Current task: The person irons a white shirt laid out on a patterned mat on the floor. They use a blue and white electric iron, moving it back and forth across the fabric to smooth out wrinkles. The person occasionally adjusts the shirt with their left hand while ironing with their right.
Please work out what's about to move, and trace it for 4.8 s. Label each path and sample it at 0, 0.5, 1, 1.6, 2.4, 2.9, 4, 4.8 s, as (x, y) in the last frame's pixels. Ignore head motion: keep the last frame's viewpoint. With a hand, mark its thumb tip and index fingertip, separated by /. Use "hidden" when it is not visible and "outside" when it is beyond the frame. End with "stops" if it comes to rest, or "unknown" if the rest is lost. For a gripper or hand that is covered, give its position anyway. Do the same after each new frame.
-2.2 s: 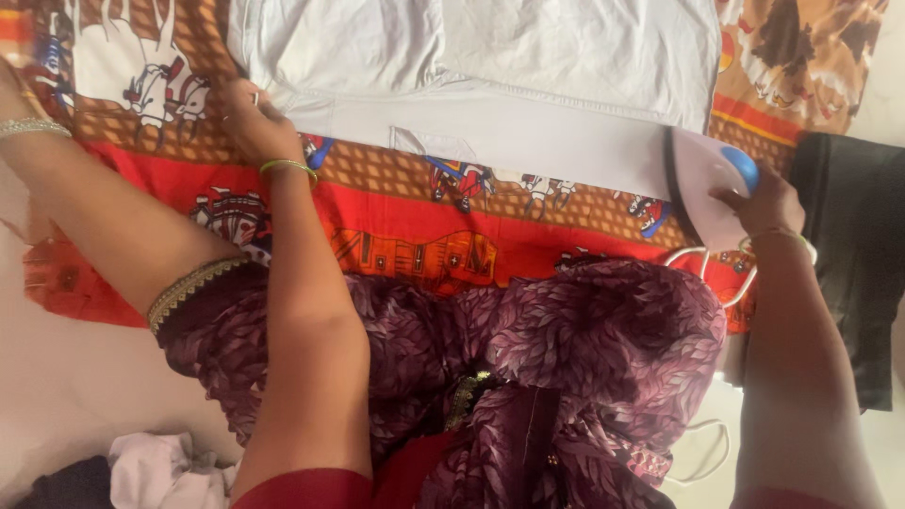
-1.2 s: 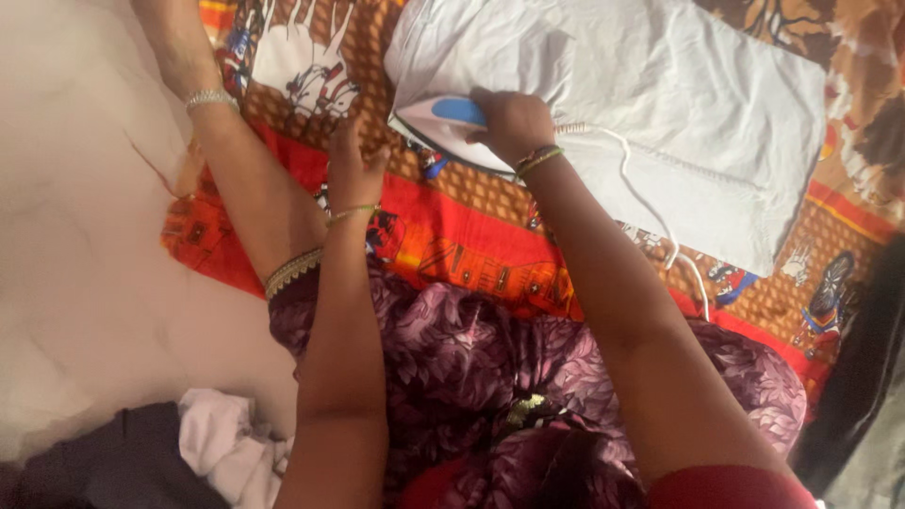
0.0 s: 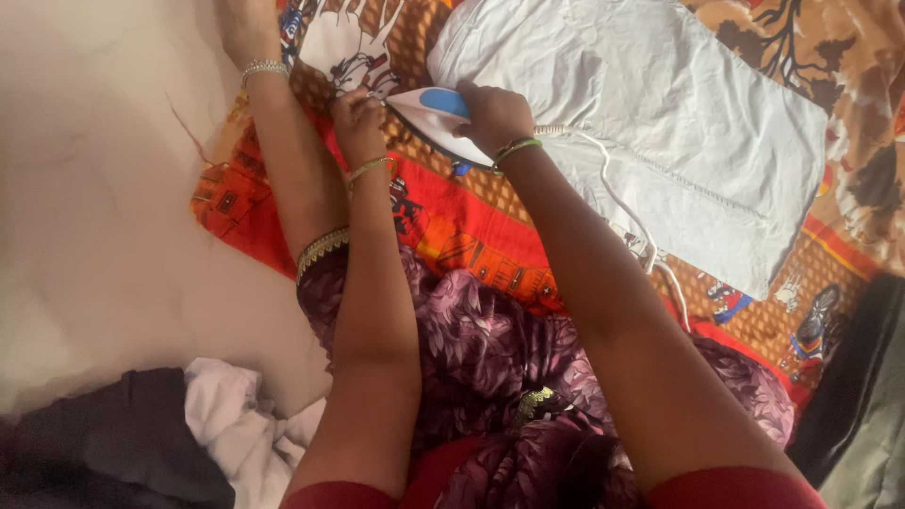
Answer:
blue and white electric iron: (445, 122) (524, 137) (482, 130) (536, 102) (553, 77) (568, 100) (644, 95) (653, 114)
white shirt: (629, 130) (636, 132) (639, 127) (636, 119) (638, 116) (649, 119) (616, 123) (611, 117)
left hand: (373, 104)/(365, 93) (433, 123)/(415, 116) (430, 120)/(425, 116) (446, 117)/(427, 111) (443, 119)/(427, 113) (438, 122)/(423, 114) stops
right hand: (454, 133)/(464, 98) (531, 151)/(545, 116) (490, 142)/(506, 114) (541, 114)/(566, 85) (556, 81)/(585, 53) (567, 103)/(602, 75) (637, 101)/(682, 74) (644, 109)/(690, 95)

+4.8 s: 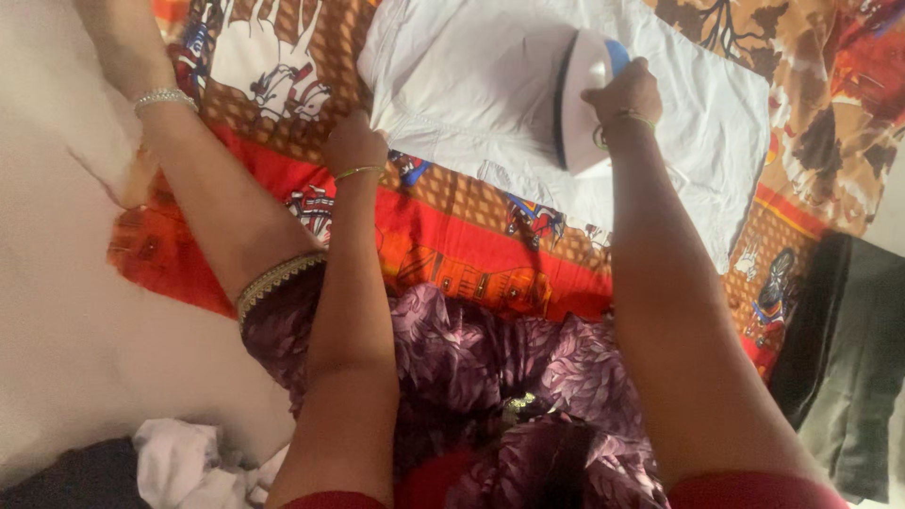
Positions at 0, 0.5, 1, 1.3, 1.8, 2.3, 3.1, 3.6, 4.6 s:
blue and white electric iron: (593, 99) (526, 119) (530, 91) (566, 152) (537, 106) (535, 114) (489, 88) (473, 78) (428, 71)
white shirt: (552, 106) (592, 109) (595, 113) (569, 88) (602, 120) (602, 116) (576, 119) stops
right hand: (583, 95)/(626, 77) (517, 111)/(553, 90) (522, 81)/(560, 53) (558, 144)/(593, 117) (527, 103)/(564, 81) (535, 122)/(572, 73) (489, 72)/(517, 21) (480, 64)/(508, 17) (437, 62)/(457, 17)

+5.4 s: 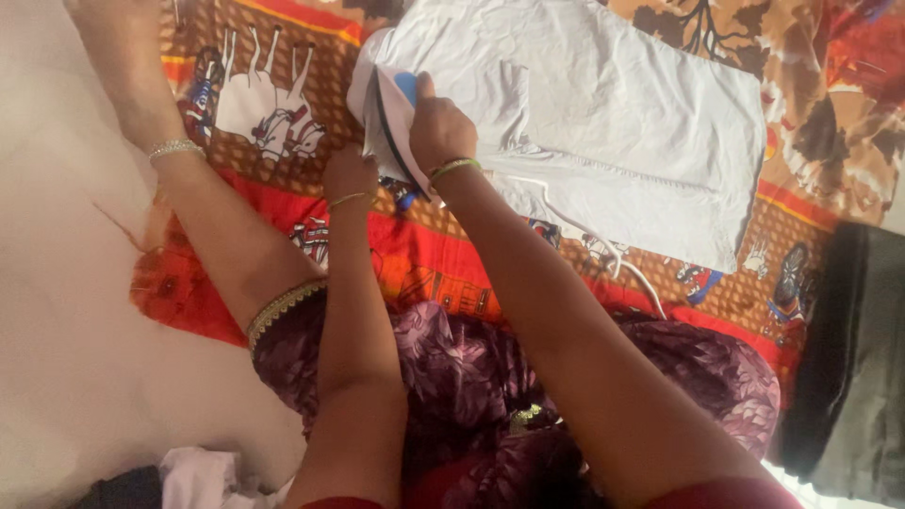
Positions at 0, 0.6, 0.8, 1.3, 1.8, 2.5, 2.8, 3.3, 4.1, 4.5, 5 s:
blue and white electric iron: (404, 127) (510, 177) (507, 138) (546, 200) (558, 123) (587, 170) (605, 129) (619, 197) (650, 212) (682, 156) (687, 207)
white shirt: (563, 124) (561, 130) (571, 140) (563, 132) (559, 137) (551, 140) (557, 148) (562, 138) (561, 141) (556, 145) (559, 135)
left hand: (374, 156)/(360, 156) (381, 159)/(361, 163) (376, 163)/(360, 163) (381, 165)/(361, 166) (383, 166)/(364, 169) (384, 168)/(364, 171) (384, 172)/(363, 176) (382, 171)/(362, 175) (380, 171)/(356, 176) stops
right hand: (424, 113)/(427, 80) (508, 164)/(537, 143) (503, 117)/(529, 100) (543, 186)/(571, 168) (567, 100)/(591, 95) (591, 158)/(617, 153) (618, 109)/(641, 106) (626, 186)/(653, 183) (659, 202)/(687, 202) (700, 139)/(726, 139) (698, 199)/(728, 199)

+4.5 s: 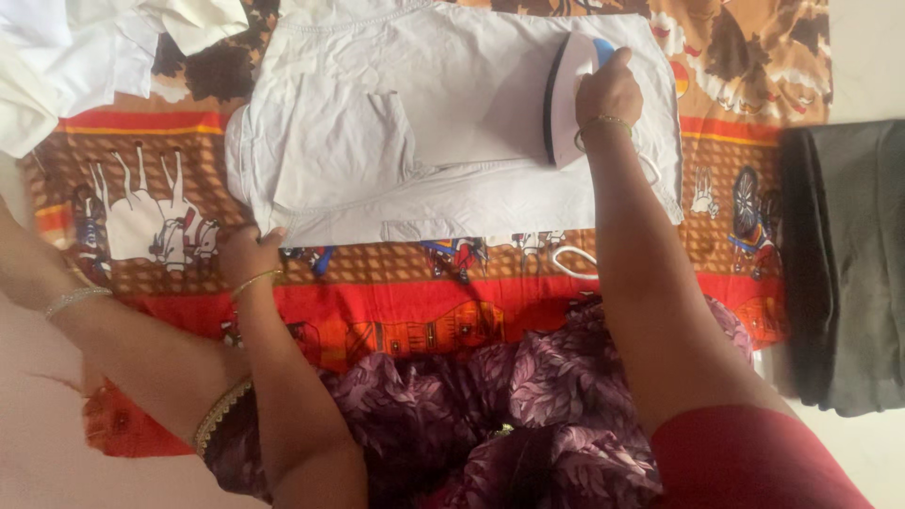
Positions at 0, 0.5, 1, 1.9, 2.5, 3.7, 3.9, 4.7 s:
blue and white electric iron: (578, 98) (598, 150) (616, 96) (652, 146) (721, 191) (714, 182) stops
white shirt: (455, 130) (453, 119) (447, 123) (442, 131) (476, 132) (474, 125) stops
left hand: (284, 230)/(267, 245) (279, 225)/(260, 242) (280, 229)/(256, 247) (255, 228)/(235, 237) (526, 239)/(525, 211) (591, 169)/(587, 162) (591, 162)/(588, 157) (600, 200)/(599, 180)
right hand: (588, 74)/(615, 64) (606, 138)/(636, 128) (624, 80)/(660, 62) (663, 132)/(701, 116) (745, 185)/(760, 187) (729, 172)/(739, 171) (729, 172)/(738, 172) (721, 174)/(731, 172)

